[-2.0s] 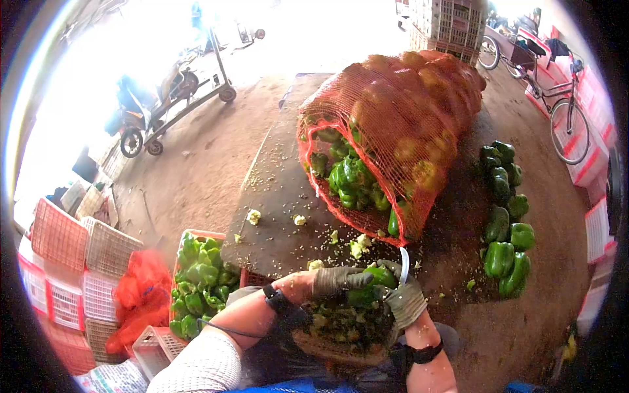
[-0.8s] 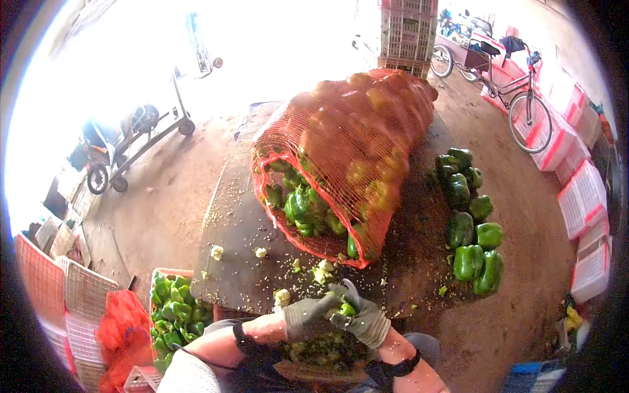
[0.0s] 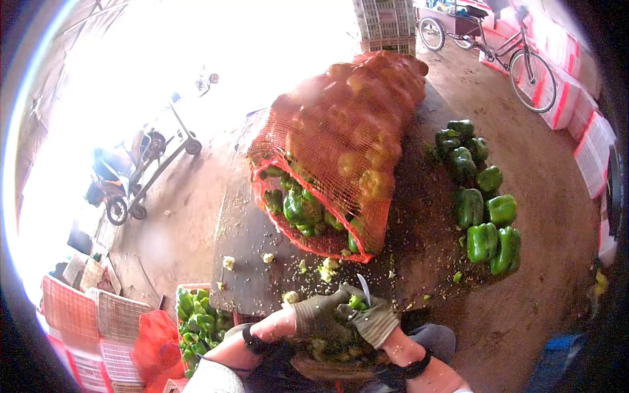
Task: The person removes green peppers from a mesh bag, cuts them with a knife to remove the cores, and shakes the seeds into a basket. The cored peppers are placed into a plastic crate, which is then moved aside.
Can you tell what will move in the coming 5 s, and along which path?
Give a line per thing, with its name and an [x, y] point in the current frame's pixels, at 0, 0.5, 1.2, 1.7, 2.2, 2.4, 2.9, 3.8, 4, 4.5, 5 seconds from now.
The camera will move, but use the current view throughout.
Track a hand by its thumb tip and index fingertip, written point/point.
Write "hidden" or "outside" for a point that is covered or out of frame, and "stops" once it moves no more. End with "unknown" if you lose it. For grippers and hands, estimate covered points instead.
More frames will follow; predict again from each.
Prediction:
small curved knife: [365, 290] [360, 286] [380, 276] [265, 340] [250, 361] [259, 361] [241, 350] [389, 294] [384, 297] [389, 297] [355, 289]
green bell pepper: [356, 304] [348, 301] [358, 303] [215, 336] [221, 383] [217, 392] hidden hidden hidden hidden hidden
left hand: [354, 311]/[361, 304] [339, 316]/[348, 300] [349, 326]/[361, 284] [218, 345]/[213, 319] [231, 385]/[220, 376] [210, 389]/[195, 383] [217, 369]/[204, 367] [338, 234]/[342, 216] [354, 218]/[355, 202] [334, 312]/[328, 263] [339, 292]/[326, 267]
right hand: [339, 308]/[342, 289] [338, 305]/[337, 284] [363, 296]/[365, 279] [252, 346]/[263, 328] [244, 369]/[253, 354] [251, 365]/[260, 352] [238, 356]/[245, 348] [363, 303]/[362, 294] [364, 307]/[359, 298] [364, 308]/[363, 295] [334, 299]/[352, 272]

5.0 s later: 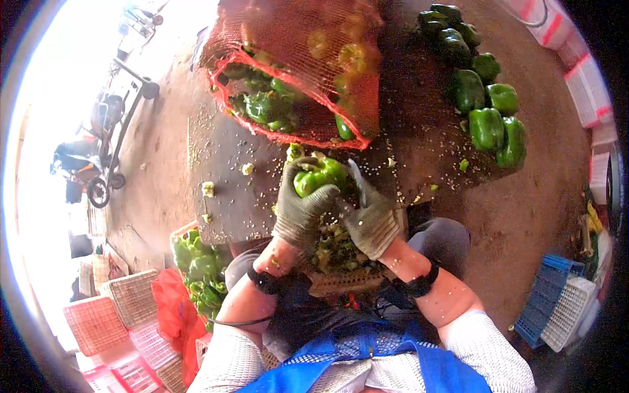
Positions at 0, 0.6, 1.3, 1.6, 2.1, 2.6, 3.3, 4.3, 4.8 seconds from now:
small curved knife: [358, 183] [342, 199] [351, 199] [354, 199] [360, 199] [343, 199] [377, 177] [367, 179] [394, 168]
green bell pepper: [320, 178] [329, 184] [327, 194] [329, 213] [337, 211] [337, 199] [351, 189] [345, 200] [368, 192]
green pepper piece: hidden hidden hidden hidden hidden hidden hidden [312, 214] [187, 221]
left hand: [338, 190]/[315, 161] [350, 209]/[324, 163] [334, 211]/[322, 169] [340, 236]/[332, 196] [330, 220]/[338, 198] [315, 178]/[332, 176] [331, 170]/[355, 172] [313, 183]/[328, 183] [153, 210]/[180, 193]
right hand: [334, 201]/[349, 162] [324, 215]/[316, 198] [326, 216]/[342, 169] [327, 228]/[332, 195] [336, 229]/[343, 198] [334, 212]/[346, 180] [342, 206]/[354, 171] [337, 214]/[344, 175] [367, 195]/[376, 163]

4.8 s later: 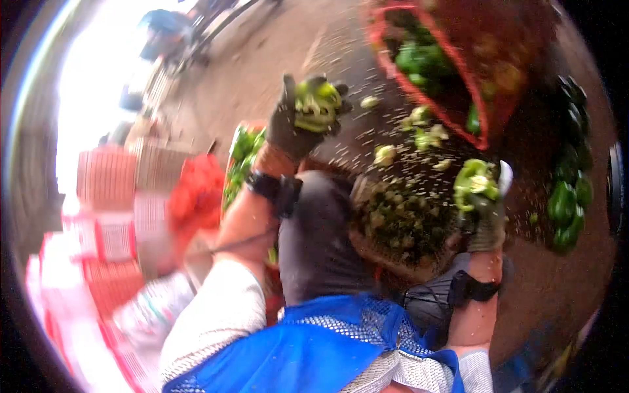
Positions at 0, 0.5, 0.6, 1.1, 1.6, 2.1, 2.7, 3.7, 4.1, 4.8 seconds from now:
small curved knife: [505, 180] [466, 193] [476, 188] [447, 182] [431, 143] [463, 198] [446, 166] [477, 161] [458, 167] [520, 149]
green bell pepper: [476, 185] [445, 199] [456, 194] [429, 188] [410, 157] [429, 202] [430, 156] [457, 170] [439, 184] [488, 153]
left hand: [285, 75]/[327, 77] [245, 239]/[245, 231] [270, 242]/[256, 230] [247, 224]/[236, 225] [263, 223]/[248, 222] [274, 202]/[284, 198] [432, 158]/[437, 150] [456, 193]/[469, 163] [436, 213]/[452, 172] [449, 162]/[451, 136]
right hand: [478, 186]/[491, 166] [448, 207]/[443, 202] [457, 207]/[452, 204] [430, 198]/[431, 196] [410, 173]/[414, 169] [416, 218]/[447, 188] [419, 177]/[448, 140] [447, 198]/[448, 149] [427, 205]/[433, 171] [519, 157]/[500, 135]

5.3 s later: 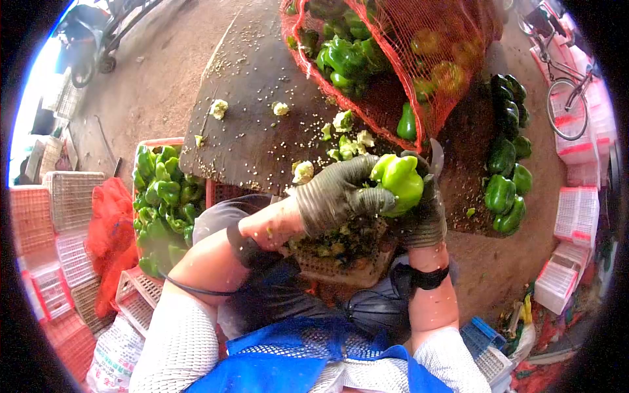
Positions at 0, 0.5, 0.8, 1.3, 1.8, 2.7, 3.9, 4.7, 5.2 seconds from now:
small curved knife: [436, 163] [411, 178] [417, 181] [408, 192] [424, 173] [379, 244] [314, 113] hidden hidden
green bell pepper: [398, 183] [389, 187] [395, 187] [388, 205] [408, 186] [164, 290] hidden hidden hidden
left hand: [397, 200]/[410, 177] [368, 201]/[375, 190] [387, 205]/[388, 191] [381, 235]/[386, 226] [381, 209]/[414, 161] [170, 284]/[152, 276] [204, 219]/[191, 205] [289, 351]/[282, 335] [262, 296]/[249, 288]
right hand: [432, 174]/[405, 151] [381, 205]/[386, 164] [383, 207]/[389, 173] [374, 223]/[379, 188] [395, 194]/[393, 170] [337, 258]/[337, 230] [302, 127]/[311, 122] [325, 115]/[332, 114] [324, 104]/[327, 98]

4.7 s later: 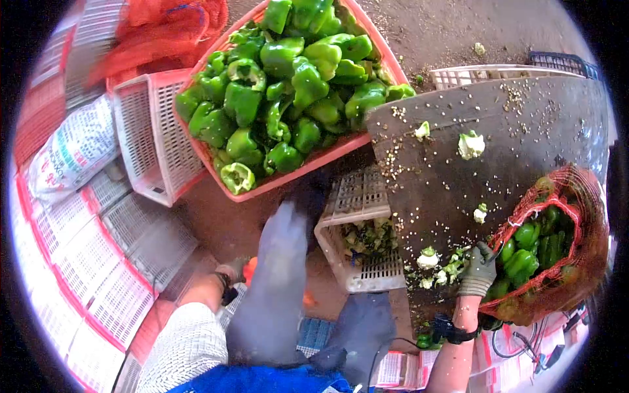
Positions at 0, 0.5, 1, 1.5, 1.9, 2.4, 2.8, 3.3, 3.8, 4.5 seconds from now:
left hand: [254, 281]/[255, 258] [281, 240]/[273, 217] [367, 179]/[357, 142] [400, 261]/[391, 223] [154, 328]/[146, 312] [126, 276]/[127, 251] [127, 318]/[130, 310] [131, 306]/[134, 297] [93, 210]/[97, 214] [66, 205]/[69, 201]
right hand: [477, 248]/[478, 244] [487, 241]/[492, 234] [480, 242]/[487, 244] [471, 287]/[480, 278] [425, 344]/[420, 338] outside/[356, 391] [382, 392]/[388, 382] [345, 383]/[349, 373] [141, 340]/[150, 333] [157, 341]/[163, 329]

